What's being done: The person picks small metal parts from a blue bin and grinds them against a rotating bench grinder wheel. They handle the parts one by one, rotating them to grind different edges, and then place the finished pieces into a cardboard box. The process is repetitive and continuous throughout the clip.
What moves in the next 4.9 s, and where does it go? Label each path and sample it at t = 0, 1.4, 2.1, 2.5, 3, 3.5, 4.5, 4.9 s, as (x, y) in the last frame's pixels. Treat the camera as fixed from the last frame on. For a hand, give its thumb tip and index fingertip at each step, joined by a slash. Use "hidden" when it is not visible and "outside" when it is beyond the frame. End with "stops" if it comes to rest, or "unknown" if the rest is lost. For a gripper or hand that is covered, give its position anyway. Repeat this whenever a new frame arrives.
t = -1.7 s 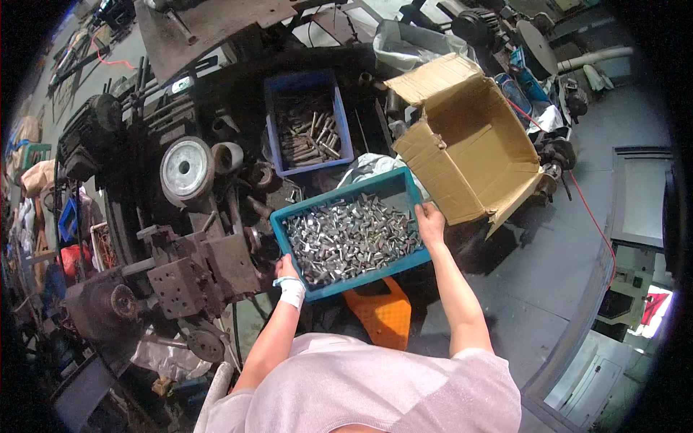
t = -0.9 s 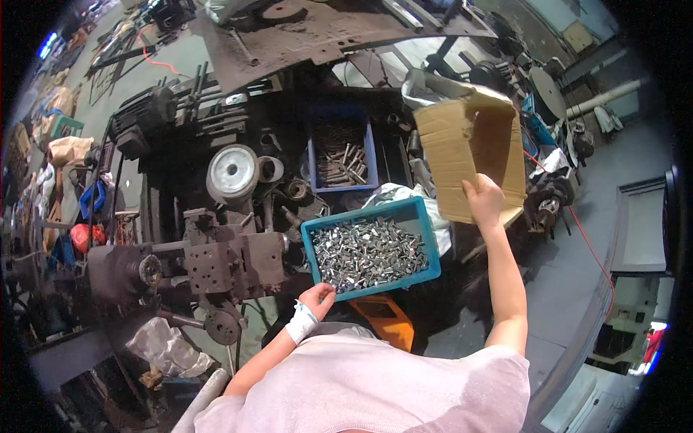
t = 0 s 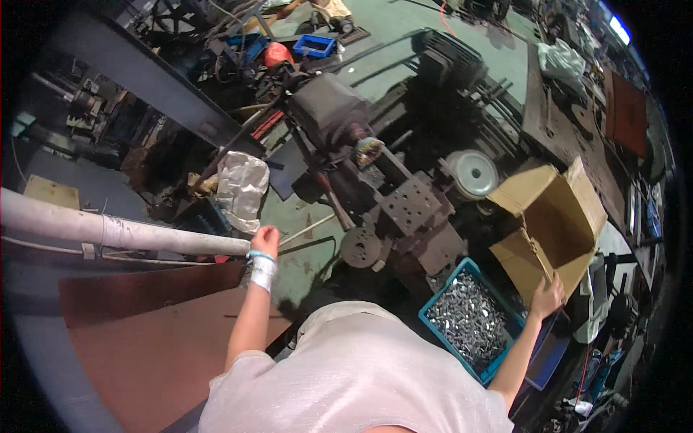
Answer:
handful of small metal parts: hidden hidden hidden hidden hidden (479, 315) (472, 351) (400, 250)
left hand: (272, 228)/(270, 227) (203, 138)/(200, 137) (234, 207)/(228, 200) (246, 223)/(238, 213) (262, 218)/(257, 207) (279, 203)/(276, 193) (310, 190)/(309, 185) (334, 198)/(347, 212)
right hand: (546, 279)/(558, 273) (470, 341)/(480, 341) (451, 308)/(483, 305) (454, 311)/(478, 306) (456, 310)/(473, 304) (477, 315)/(483, 313) (487, 354)/(488, 343) (400, 240)/(407, 235)

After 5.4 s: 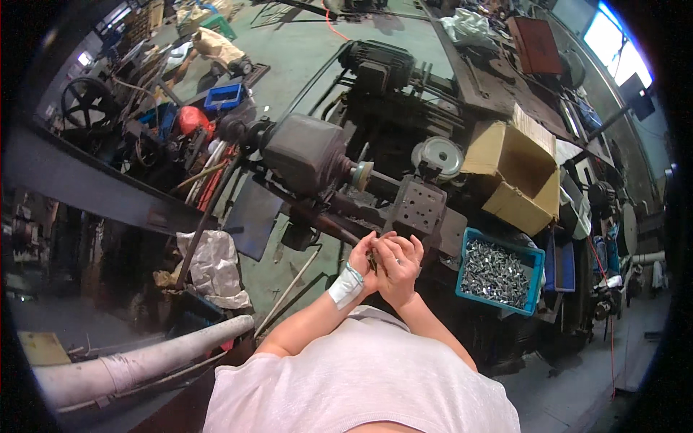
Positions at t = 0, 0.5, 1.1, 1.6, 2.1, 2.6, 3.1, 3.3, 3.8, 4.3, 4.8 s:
handful of small metal parts: (376, 259) (377, 270) (379, 289) (366, 262) (342, 231) (348, 215) (347, 206) (346, 207) (347, 224) (349, 211) (347, 207)
small silver metal part: hidden hidden (407, 257) (384, 254) (361, 226) (362, 209) (361, 203) stops
left hand: (374, 234)/(391, 235) (374, 254)/(379, 253) (382, 262)/(393, 268) (380, 259)/(379, 254) (357, 231)/(357, 227) (361, 212)/(362, 215) (362, 206)/(362, 210) stops
right hand: (379, 257)/(377, 243) (396, 253)/(408, 225) (416, 254)/(415, 222) (394, 250)/(393, 232) (367, 224)/(367, 222) (370, 204)/(369, 206) (370, 197)/(370, 199) stops

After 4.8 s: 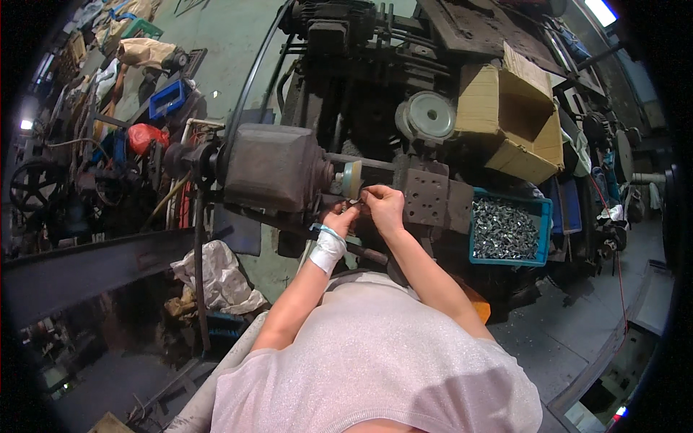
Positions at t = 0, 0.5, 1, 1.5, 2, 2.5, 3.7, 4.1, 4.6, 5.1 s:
handful of small metal parts: (340, 210) (349, 240) (345, 230) (344, 224) (340, 213) (342, 221) (346, 227) (343, 214) (341, 216) (346, 240)
small silver metal part: hidden hidden (362, 218) (358, 213) (354, 202) (358, 208) (360, 218) (355, 203) (358, 205) hidden
left hand: (356, 207)/(355, 208) (344, 211)/(360, 220) (360, 225)/(360, 219) (358, 219)/(357, 216) (355, 207)/(355, 206) (358, 217)/(357, 215) (363, 224)/(360, 222) (356, 208)/(356, 209) (355, 209)/(357, 212) (341, 215)/(358, 212)
right hand: (363, 193)/(362, 192) (357, 225)/(355, 221) (367, 218)/(363, 225) (365, 207)/(364, 208) (363, 194)/(363, 194) (367, 203)/(366, 203) (370, 214)/(370, 211) (362, 196)/(363, 195) (365, 199)/(365, 199) (360, 227)/(359, 215)

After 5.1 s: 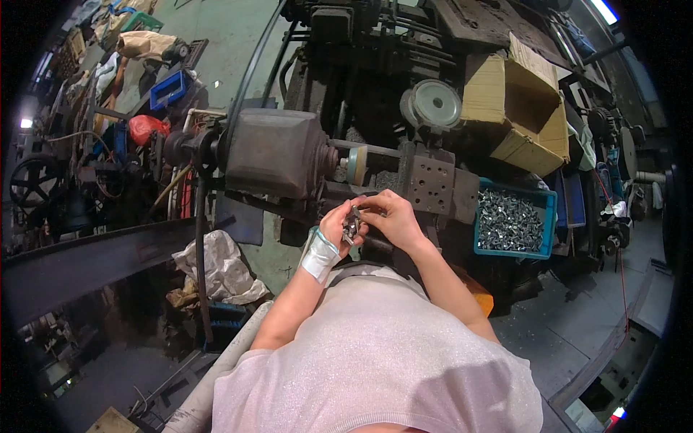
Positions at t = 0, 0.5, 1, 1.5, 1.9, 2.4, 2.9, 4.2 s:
handful of small metal parts: (351, 227) (351, 233) (348, 215) (347, 201) (350, 217) (351, 216) (347, 203) (345, 211)
small silver metal part: hidden (367, 212) (364, 202) (360, 189) (364, 190) (365, 196) (361, 190) (368, 202)
left hand: (347, 201)/(364, 199) (364, 216)/(367, 202) (364, 207)/(365, 204) (361, 193)/(363, 196) (357, 198)/(361, 203) (362, 199)/(364, 203) (360, 193)/(361, 194) (363, 205)/(363, 202)
right hand: (365, 215)/(365, 202) (373, 210)/(368, 211) (372, 198)/(372, 193) (369, 181)/(370, 181) (372, 186)/(371, 184) (372, 189)/(370, 187) (367, 179)/(367, 178) (374, 192)/(373, 191)

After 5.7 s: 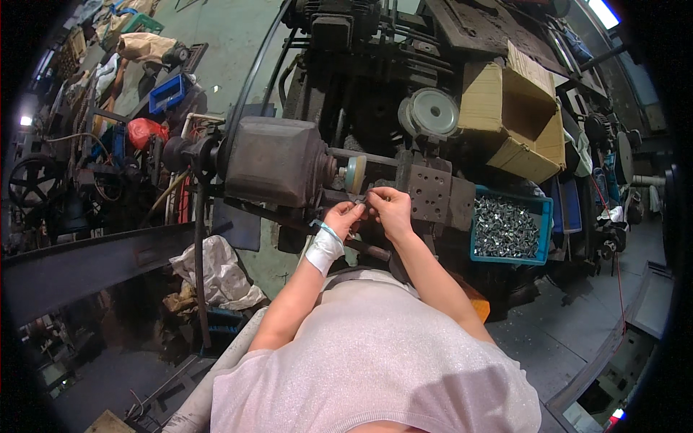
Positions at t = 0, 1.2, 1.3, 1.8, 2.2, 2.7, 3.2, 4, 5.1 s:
handful of small metal parts: (345, 218) (349, 239) (346, 237) (343, 223) (344, 211) (344, 209) (344, 217) (344, 211) (344, 218)
small silver metal part: hidden (363, 220) (365, 216) (358, 211) (358, 198) (356, 197) (362, 202) (360, 199) (360, 205)
left hand: (360, 207)/(360, 211) (353, 210)/(365, 207) (362, 223)/(364, 208) (359, 216)/(359, 215) (359, 202)/(362, 204) (358, 200)/(360, 204) (359, 206)/(359, 210) (358, 203)/(362, 206) (359, 211)/(362, 209)
right hand: (369, 193)/(368, 193) (369, 216)/(366, 218) (373, 212)/(370, 217) (368, 212)/(366, 209) (368, 193)/(366, 193) (366, 191)/(365, 189) (369, 198)/(367, 194) (371, 192)/(369, 191) (369, 202)/(368, 202)

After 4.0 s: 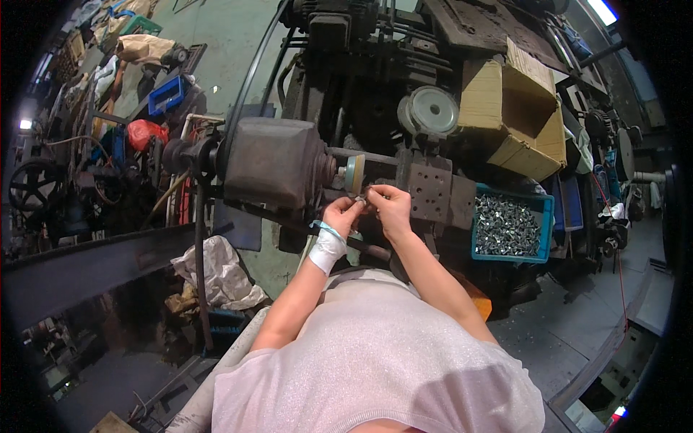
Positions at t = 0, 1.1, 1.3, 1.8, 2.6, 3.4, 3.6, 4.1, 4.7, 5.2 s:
handful of small metal parts: (344, 211) (344, 218) (344, 212) (344, 210) (344, 206) (346, 225) (346, 222) (346, 222) (346, 208) (351, 225)
small silver metal part: hidden hidden hidden hidden hidden hidden (355, 225) (362, 211) (360, 198) (364, 205)
left hand: (359, 203)/(362, 205) (359, 211)/(362, 208) (359, 203)/(362, 207) (358, 201)/(361, 208) (359, 200)/(360, 204) (347, 211)/(350, 205) (347, 210)/(351, 203) (360, 213)/(362, 215) (361, 199)/(362, 203) (354, 203)/(360, 211)
right hand: (372, 191)/(369, 190) (369, 201)/(368, 202) (368, 191)/(368, 192) (367, 191)/(366, 189) (368, 188)/(367, 186) (369, 219)/(368, 218) (361, 223)/(361, 220) (370, 206)/(369, 204) (368, 188)/(367, 186) (371, 199)/(370, 195)

